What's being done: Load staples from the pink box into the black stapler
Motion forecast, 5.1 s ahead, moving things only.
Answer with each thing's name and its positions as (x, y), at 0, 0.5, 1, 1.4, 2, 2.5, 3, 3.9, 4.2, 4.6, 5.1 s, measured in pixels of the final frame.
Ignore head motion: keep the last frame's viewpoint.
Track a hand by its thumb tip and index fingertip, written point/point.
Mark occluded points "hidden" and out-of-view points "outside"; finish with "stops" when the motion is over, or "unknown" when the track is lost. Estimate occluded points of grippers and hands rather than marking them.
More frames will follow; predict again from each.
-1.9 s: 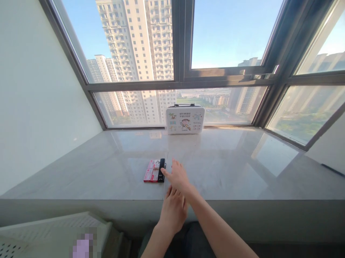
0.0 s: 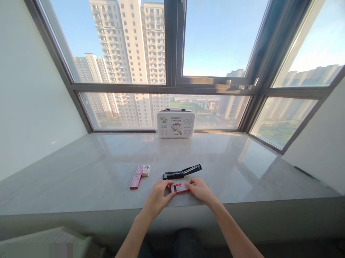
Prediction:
black stapler: (182, 173) (182, 173) (182, 173) (182, 173) (174, 174) (175, 174) (176, 176) (194, 180) (184, 182) stops
pink staple box: (180, 188) (175, 187) (181, 187) (183, 188) (178, 187) (178, 187) (178, 187) (169, 185) (177, 186) stops
pink box with white label: (135, 182) (135, 182) (135, 182) (135, 182) (135, 182) (135, 182) (135, 182) (135, 182) (135, 182) (136, 181) (168, 183)
left hand: (175, 193)/(176, 184) (174, 193)/(174, 182) (173, 193)/(173, 181) (175, 184)/(175, 185) (169, 178)/(167, 175) (169, 179)/(167, 175) (171, 182)/(169, 177) (171, 192)/(175, 177) (179, 196)/(179, 177) (136, 183)/(142, 173) (168, 191)/(169, 175)
right hand: (185, 182)/(187, 189) (181, 187)/(179, 188) (190, 185)/(189, 182) (186, 191)/(185, 185) (173, 172)/(173, 172) (173, 178)/(173, 175) (180, 170)/(181, 170) (194, 176)/(193, 183) (185, 179)/(180, 181) (185, 179)/(184, 177) (185, 179)/(183, 178)

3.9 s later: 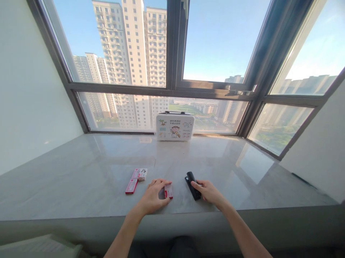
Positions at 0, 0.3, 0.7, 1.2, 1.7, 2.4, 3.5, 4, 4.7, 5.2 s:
black stapler: (193, 186) (182, 188) (182, 187) (182, 188) (181, 187) (182, 188) (181, 186) (205, 181) (227, 181) (227, 181)
pink staple box: (167, 191) (176, 193) (176, 197) (176, 197) (176, 197) (176, 197) (174, 199) (199, 193) (222, 192) (222, 192)
pink box with white label: (131, 187) (131, 187) (133, 185) (166, 188) (175, 190) (175, 190) (173, 197) (198, 190) (221, 188) (221, 188)
pink box with white label: (135, 174) (135, 174) (135, 174) (135, 174) (136, 173) (168, 188) (172, 188) (197, 183) (220, 183) (220, 183)
small white box: (143, 174) (143, 174) (143, 174) (143, 174) (143, 174) (143, 174) (173, 177) (193, 173) (214, 174) (214, 174)
left hand: (169, 199)/(174, 183) (177, 203)/(177, 182) (133, 188)/(139, 177) (166, 197)/(167, 180) (139, 172)/(144, 166) (171, 196)/(170, 180) (174, 175)/(170, 185) (197, 173)/(193, 185) (178, 166)/(179, 173) (161, 175)/(161, 172)
right hand: (193, 182)/(192, 189) (183, 185)/(179, 187) (184, 185)/(182, 183) (183, 185)/(181, 183) (183, 185)/(181, 184) (183, 186)/(180, 185) (176, 202)/(177, 190) (202, 195)/(201, 190) (232, 202)/(239, 203) (180, 183)/(182, 182)

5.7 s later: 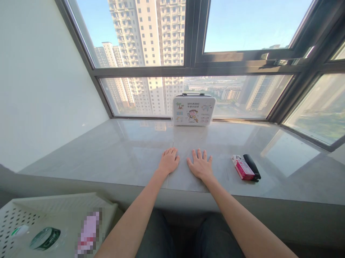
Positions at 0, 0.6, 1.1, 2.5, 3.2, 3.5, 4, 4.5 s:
black stapler: (252, 167) (252, 167) (252, 167) (252, 167) (252, 163) (247, 167) (216, 165) (216, 166)
pink staple box: (245, 177) (245, 177) (245, 177) (245, 177) (245, 177) (245, 177) (197, 170) (194, 168)
pink box with white label: (245, 173) (245, 173) (245, 173) (245, 173) (245, 173) (245, 173) (196, 168) (180, 161)
pink box with white label: (245, 168) (245, 168) (245, 168) (245, 168) (245, 168) (245, 168) (197, 163) (179, 157)
small white box: (237, 159) (237, 159) (237, 159) (237, 159) (237, 159) (237, 159) (198, 154) (199, 151)
left hand: (179, 156)/(179, 150) (184, 155)/(180, 149) (185, 157)/(180, 150) (185, 162)/(180, 155) (189, 182)/(190, 171) (192, 174)/(192, 175) (202, 166)/(199, 160) (181, 159)/(179, 156)
right hand: (190, 159)/(196, 151) (188, 156)/(194, 149) (190, 158)/(194, 151) (190, 163)/(194, 155) (244, 164)/(248, 157) (247, 164)/(243, 171) (217, 160)/(214, 164) (217, 161)/(215, 163)

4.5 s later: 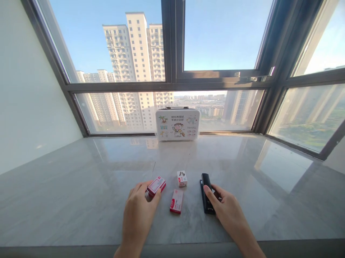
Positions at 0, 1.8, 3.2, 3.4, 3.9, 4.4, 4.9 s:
black stapler: (207, 193) (198, 193) (197, 190) (197, 190) (197, 190) (196, 188) (180, 189)
pink staple box: (176, 201) (176, 201) (176, 213) (176, 213) (187, 212) (191, 211) (192, 212)
pink box with white label: (156, 185) (135, 205) stops
left hand: (157, 189)/(155, 183) (180, 231)/(179, 203) (175, 222)/(178, 206) (175, 221)/(178, 207) (180, 209)/(176, 222) (183, 203)/(182, 199) (189, 216)/(189, 208)

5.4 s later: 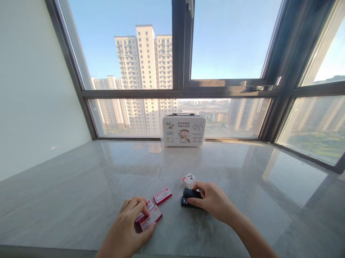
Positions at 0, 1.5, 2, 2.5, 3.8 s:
black stapler: (192, 198) (184, 199) (145, 196) (148, 197) (148, 197)
pink staple box: (151, 218) hidden hidden hidden (137, 205)
pink box with white label: (162, 196) (167, 186) (136, 184) stops
pink box with white label: (144, 210) (158, 199) (146, 202) (134, 205) (127, 204)
small white box: (189, 181) (176, 188) (142, 185) stops
left hand: (150, 221)/(147, 219) (175, 204)/(179, 191) (136, 199)/(143, 188) (144, 197)/(144, 183) unknown
right hand: (189, 200)/(194, 195) (183, 193)/(180, 198) (146, 192)/(143, 193) (177, 190)/(179, 183) (202, 208)/(200, 191)

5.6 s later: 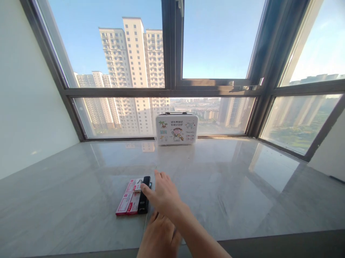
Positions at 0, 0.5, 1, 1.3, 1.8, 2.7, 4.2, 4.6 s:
black stapler: (144, 196) (179, 188) (192, 186) (197, 186) (197, 186) (197, 186) (191, 185) (191, 185)
pink staple box: (134, 204) (134, 204) (134, 204) (134, 204) (151, 205) (184, 208) (187, 208) (187, 208)
left hand: (180, 227)/(184, 206) (176, 210)/(177, 197) (182, 210)/(181, 193) (175, 208)/(177, 192) unknown
right hand: (145, 186)/(155, 174) (179, 190)/(173, 178) (206, 170)/(205, 169) (222, 181)/(218, 182) (193, 206)/(193, 215) (191, 205)/(187, 207) (180, 188)/(177, 189) (181, 188)/(180, 188)

